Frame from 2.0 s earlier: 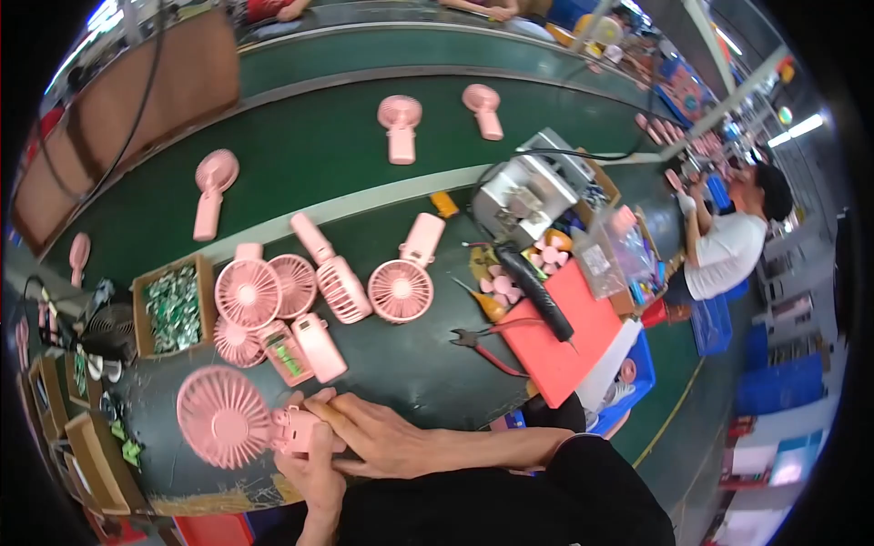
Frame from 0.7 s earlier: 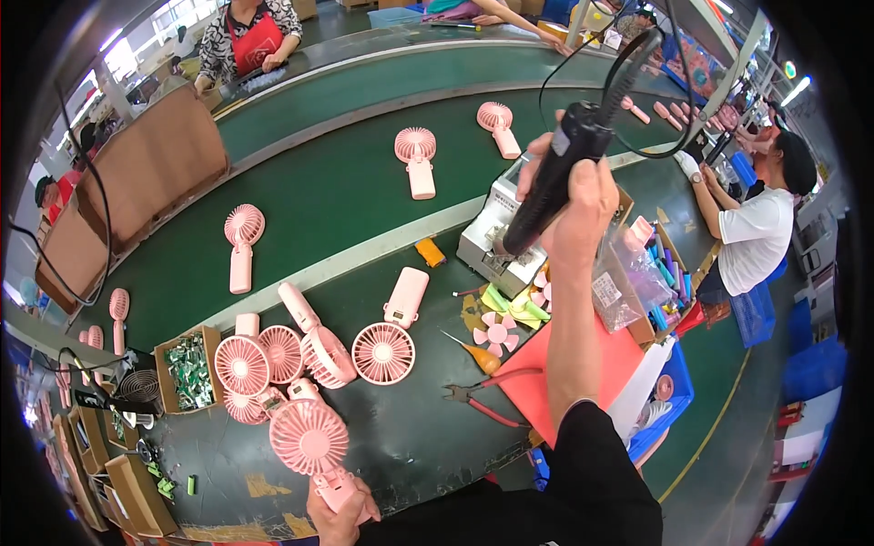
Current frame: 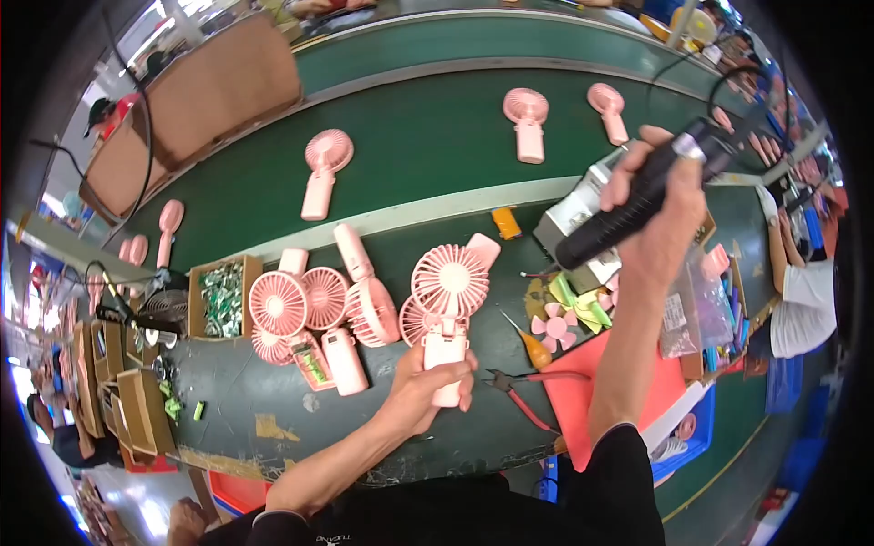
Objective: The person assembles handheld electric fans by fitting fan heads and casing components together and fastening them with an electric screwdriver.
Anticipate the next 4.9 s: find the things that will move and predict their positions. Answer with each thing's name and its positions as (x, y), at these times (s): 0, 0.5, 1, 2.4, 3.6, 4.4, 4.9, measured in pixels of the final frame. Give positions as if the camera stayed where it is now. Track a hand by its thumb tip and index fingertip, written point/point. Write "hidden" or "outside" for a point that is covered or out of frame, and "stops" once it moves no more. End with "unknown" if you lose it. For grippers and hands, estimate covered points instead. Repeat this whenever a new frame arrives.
pink handheld fan: (448, 317) (466, 321) (462, 320) (466, 334) (446, 311) (446, 315) (468, 316)
black electric screwdriver: (642, 198) (594, 295) (547, 289) (693, 253) (611, 283) (557, 293) (560, 309)
left hand: (466, 369)/(467, 355) (481, 373)/(479, 352) (483, 371)/(479, 358) (476, 390)/(478, 360) (467, 364)/(466, 359) (470, 369)/(469, 368) (487, 368)/(494, 342)
right hand: (681, 155)/(642, 129) (678, 366)/(589, 196) (603, 348)/(545, 204) (635, 262)/(637, 198) (653, 314)/(605, 196) (572, 317)/(571, 212) (619, 365)/(596, 228)

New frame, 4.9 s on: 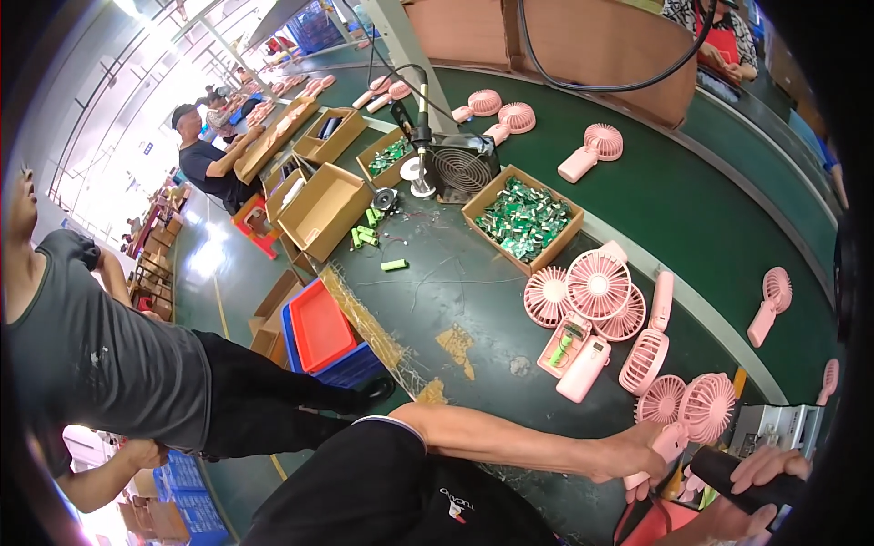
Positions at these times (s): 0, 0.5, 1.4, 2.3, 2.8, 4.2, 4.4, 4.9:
pink handheld fan: (686, 427) (655, 426) (636, 457) (667, 432) (660, 429) (627, 428) stops
black electric screwdriver: (748, 480) (770, 491) hidden (705, 487) stops
left hand: (662, 472)/(675, 459) (636, 477)/(659, 448) (595, 450)/(629, 414) (591, 439)/(612, 408) (600, 429)/(609, 417) (578, 461)/(542, 464) (571, 462)/(538, 466) (566, 460)/(549, 459)

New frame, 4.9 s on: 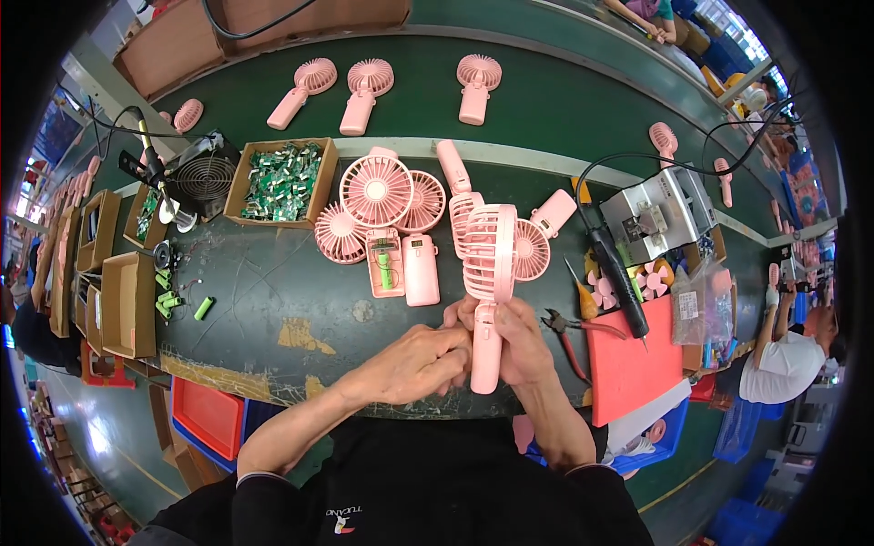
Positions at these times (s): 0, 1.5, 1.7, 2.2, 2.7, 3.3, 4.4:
pink handheld fan: (488, 292) (502, 278) (595, 137) (589, 101) (510, 149) stops
pink handheld fan with green battery: (380, 221) (380, 221) (380, 221) (380, 221) (380, 221) (384, 228) (344, 326)
left hand: (469, 357)/(455, 367) (477, 354)/(483, 337) (416, 354)/(419, 331) (370, 354)/(372, 343) (375, 358)/(377, 355) (371, 272)/(377, 263) (364, 347)/(378, 336)
right hand: (491, 310)/(463, 316) (484, 323)/(474, 302) (569, 210)/(547, 209) (590, 123)/(588, 124) (544, 224)/(535, 199) (410, 250)/(407, 236) (357, 288)/(360, 270)

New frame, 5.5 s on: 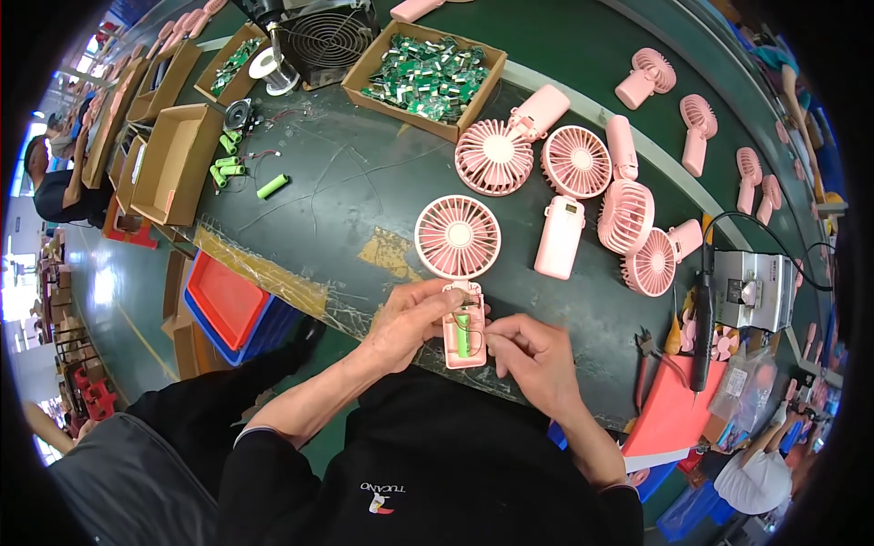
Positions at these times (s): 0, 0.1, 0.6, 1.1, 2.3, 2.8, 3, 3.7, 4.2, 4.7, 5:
pink handheld fan with green battery: (460, 276) (460, 276) (471, 278) (477, 273) (484, 269) (476, 268) (476, 261) (490, 276) (481, 262) (486, 268) (486, 268)
pink handle casing cover: hidden hidden hidden hidden hidden hidden hidden hidden (176, 184) (149, 175) (353, 250)
left hand: (458, 292)/(475, 295) (457, 291)/(477, 296) (471, 329)/(484, 302) (471, 328)/(475, 290) (469, 315)/(477, 282) (463, 309)/(477, 284) (462, 294)/(481, 283) (222, 180)/(217, 172) (182, 191)/(181, 186) (145, 172)/(144, 171) (326, 243)/(336, 241)
right hand: (492, 339)/(488, 335) (492, 341)/(491, 339) (487, 339)/(487, 337) (484, 322)/(495, 312) (488, 315)/(488, 309) (508, 309)/(510, 299) (499, 311)/(499, 298) (507, 294)/(506, 284) (493, 298)/(495, 279) (515, 315)/(526, 288) (489, 366)/(499, 325)

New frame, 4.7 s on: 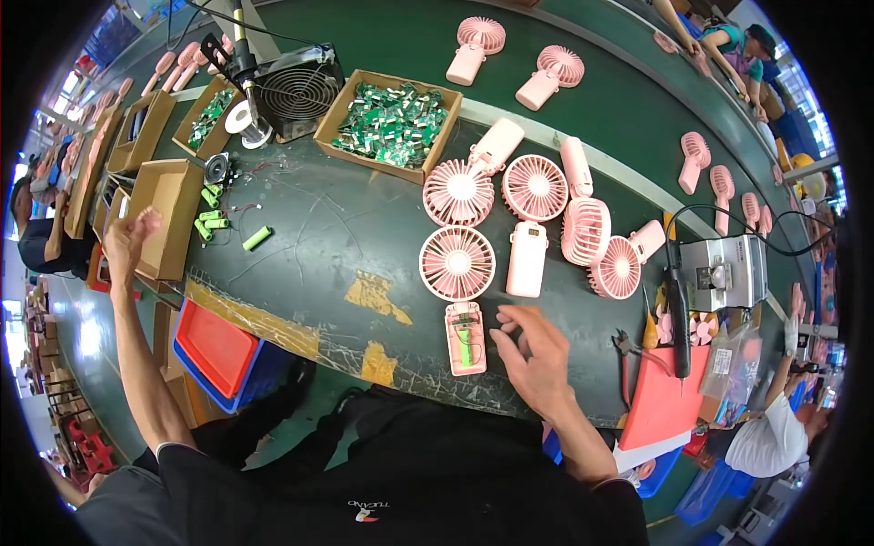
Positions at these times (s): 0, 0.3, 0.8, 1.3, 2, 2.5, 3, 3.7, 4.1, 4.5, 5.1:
pink handheld fan with green battery: (460, 296) (460, 296) (460, 296) (467, 296) (466, 298) (468, 289) (470, 285) (483, 291) (475, 293) (479, 292) (476, 301)
pink handle casing cover: (145, 221) (347, 288) (517, 359) (506, 331) (525, 334) (510, 327) (498, 322) (475, 315) (464, 311) (485, 327) (491, 341)
left hand: (141, 218)/(139, 216) (323, 284)/(332, 281) (439, 365)/(444, 352) (470, 301)/(479, 307) (477, 320)/(485, 311) (466, 298)/(493, 298) (473, 294)/(496, 301) (465, 293)/(470, 294) (452, 295)/(457, 291) (467, 306)/(475, 302) (473, 321)/(484, 299)
right hand: (497, 335)/(504, 309) (477, 382)/(482, 344) (508, 372)/(516, 329) (504, 334)/(508, 298) (516, 348)/(537, 310) (506, 339)/(526, 305) (494, 334)/(509, 302) (474, 339)/(495, 310) (470, 340)/(489, 318) (481, 349)/(504, 330) (473, 381)/(471, 370)

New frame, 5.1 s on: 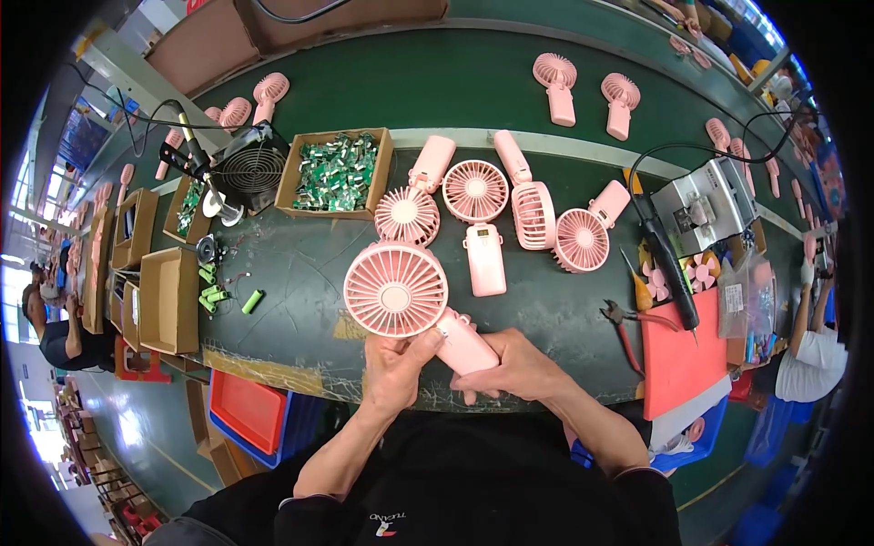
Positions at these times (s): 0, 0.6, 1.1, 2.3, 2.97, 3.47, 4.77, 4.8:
black electric screwdriver: (672, 276) (672, 276) (672, 276) (744, 253) (786, 216) (746, 184) (726, 211) (725, 211)
pink handheld fan with green battery: (421, 314) (452, 307) (487, 297) (534, 267) (576, 253) (603, 222) stops
pink handle casing cover: (466, 347) (475, 359) (496, 345) (521, 316) (566, 299) (593, 267) stops
left hand: (438, 333)/(446, 309) (465, 352)/(472, 326) (506, 366)/(511, 332) (546, 331)/(543, 301) (588, 310)/(581, 287) (613, 276)/(607, 258) stops
right hand: (460, 388)/(459, 379) (471, 405)/(453, 386) (485, 394)/(465, 366) (763, 237)/(744, 207) (796, 209)/(796, 183) (745, 156)/(744, 155) (736, 221)/(721, 174) (736, 222)/(720, 175)

